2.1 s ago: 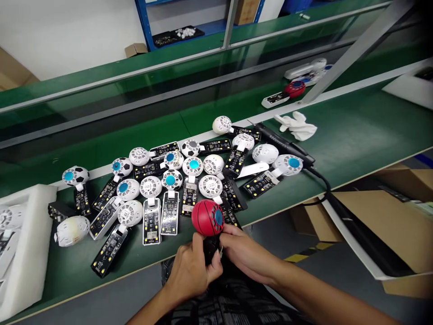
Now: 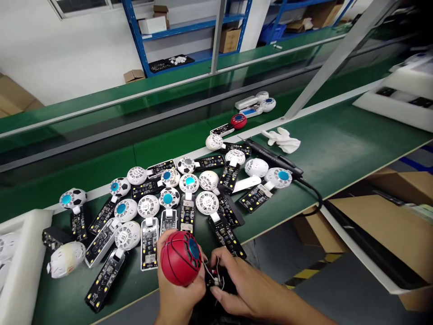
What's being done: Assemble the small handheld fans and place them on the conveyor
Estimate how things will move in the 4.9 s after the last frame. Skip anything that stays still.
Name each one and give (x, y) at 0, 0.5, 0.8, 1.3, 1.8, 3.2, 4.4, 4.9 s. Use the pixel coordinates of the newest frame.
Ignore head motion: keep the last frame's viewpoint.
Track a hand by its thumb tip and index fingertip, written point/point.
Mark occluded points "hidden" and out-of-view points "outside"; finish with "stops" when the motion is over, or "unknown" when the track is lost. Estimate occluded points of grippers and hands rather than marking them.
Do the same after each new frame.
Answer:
red basketball fan with black handle: (189, 266) (191, 267) (194, 229) (176, 191) (175, 187) (56, 168) stops
red basketball fan with white handle: (230, 125) (230, 125) (230, 125) (230, 125) (230, 125) (162, 149) (185, 223) (190, 237)
left hand: (200, 257)/(191, 243) (204, 260)/(182, 228) (181, 209)/(182, 196) (177, 203)/(170, 183) (171, 197)/(171, 184) (157, 156)/(155, 153) unknown
right hand: (216, 292)/(211, 268) (218, 292)/(210, 265) (198, 235)/(203, 228) (181, 196)/(175, 199) (181, 195)/(179, 203) (201, 183)/(194, 187) (198, 221)/(188, 208) unknown

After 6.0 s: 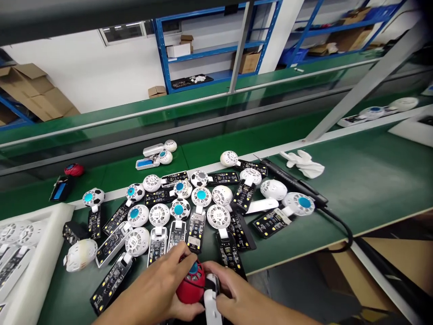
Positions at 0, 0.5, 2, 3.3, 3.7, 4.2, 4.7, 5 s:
red basketball fan with white handle: (202, 289) (201, 292) outside outside outside (184, 278) (193, 238) (198, 246)
left hand: (195, 308)/(198, 265) (191, 309)/(195, 269) (214, 313)/outside outside (206, 324)/outside (169, 240)/(174, 245) (188, 252)/(189, 243) (193, 246)/(200, 249)
right hand: (213, 299)/(191, 271) (208, 298)/(192, 282) outside/(205, 321) outside outside/(202, 321) (203, 269)/(203, 283) (202, 260)/(193, 242) (204, 256)/(193, 250)

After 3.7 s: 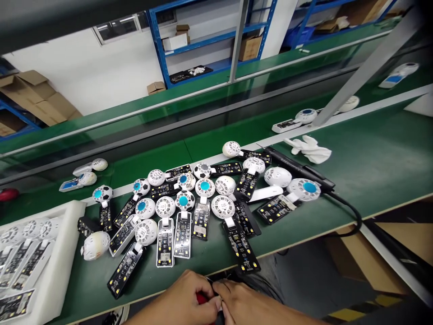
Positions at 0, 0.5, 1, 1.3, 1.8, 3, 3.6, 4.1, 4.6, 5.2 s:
red basketball fan with white handle: (208, 305) (190, 261) (198, 226) (203, 233) (208, 234) (209, 221) (184, 220) (178, 224) (187, 227) (205, 249)
left hand: (214, 303)/(209, 318) (175, 227)/(180, 232) (194, 238)/(194, 231) (198, 233)/(205, 235) (199, 238)/(203, 241) (185, 216)/(205, 216) (186, 218)/(200, 210) (189, 229)/(200, 229) (195, 228)/(205, 237) (204, 246)/(215, 250)
right hand: (226, 306)/(211, 301) (208, 252)/(209, 266) (208, 246)/(198, 231) (209, 242)/(199, 237) (213, 243)/(205, 238) (218, 235)/(213, 215) (197, 233)/(198, 210) (203, 229)/(197, 211) (215, 233)/(212, 230) (228, 256)/(231, 263)

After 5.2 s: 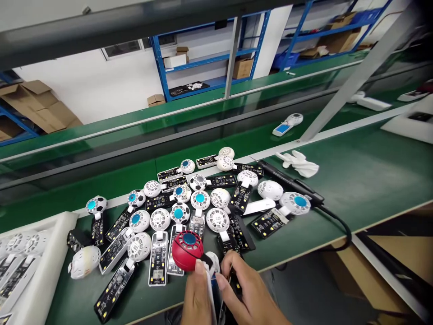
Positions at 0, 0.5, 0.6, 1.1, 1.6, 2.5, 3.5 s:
red basketball fan with white handle: (199, 264) (198, 257) (197, 257) (213, 250) (201, 232) (192, 227) (179, 162)
left hand: (197, 261)/(209, 265) (197, 259)/(208, 265) (201, 261)/(207, 260) (220, 263)/(189, 219) (193, 244)/(189, 226) (187, 239)/(190, 225) (146, 181)/(137, 159)
right hand: (221, 271)/(224, 279) (220, 280)/(220, 278) (219, 275)/(222, 279) (209, 217)/(215, 229) (207, 227)/(205, 219) (196, 224)/(196, 229) (179, 151)/(182, 156)

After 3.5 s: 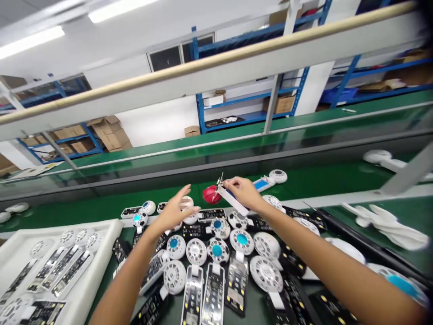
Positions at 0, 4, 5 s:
red basketball fan with white handle: (222, 194) (119, 203) (119, 203)
white fan with blue battery: (269, 181) (184, 240) (165, 205)
white round-head fan: (202, 215) (202, 215) (203, 199)
left hand: (192, 207)/(185, 185) (191, 253)/(181, 233) unknown
right hand: (223, 184)/(226, 188) (202, 205)/(204, 210) (207, 205)/(210, 199)

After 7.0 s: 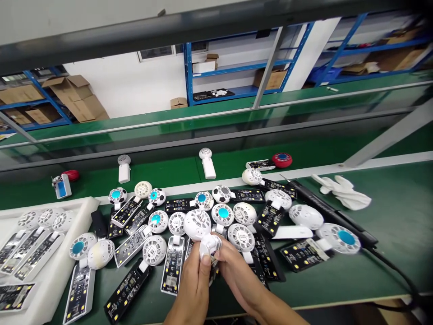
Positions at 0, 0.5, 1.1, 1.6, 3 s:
white round-head fan: (204, 237) (195, 254) (197, 230) (207, 226) (202, 226)
left hand: (208, 252)/(212, 234) (212, 270)/(211, 247) (215, 245)/(211, 230) (208, 233)/(200, 221) (189, 231)/(189, 217)
right hand: (213, 251)/(202, 235) (219, 257)/(222, 281) (224, 243)/(223, 233) (211, 223)/(227, 234) (198, 221)/(193, 228)

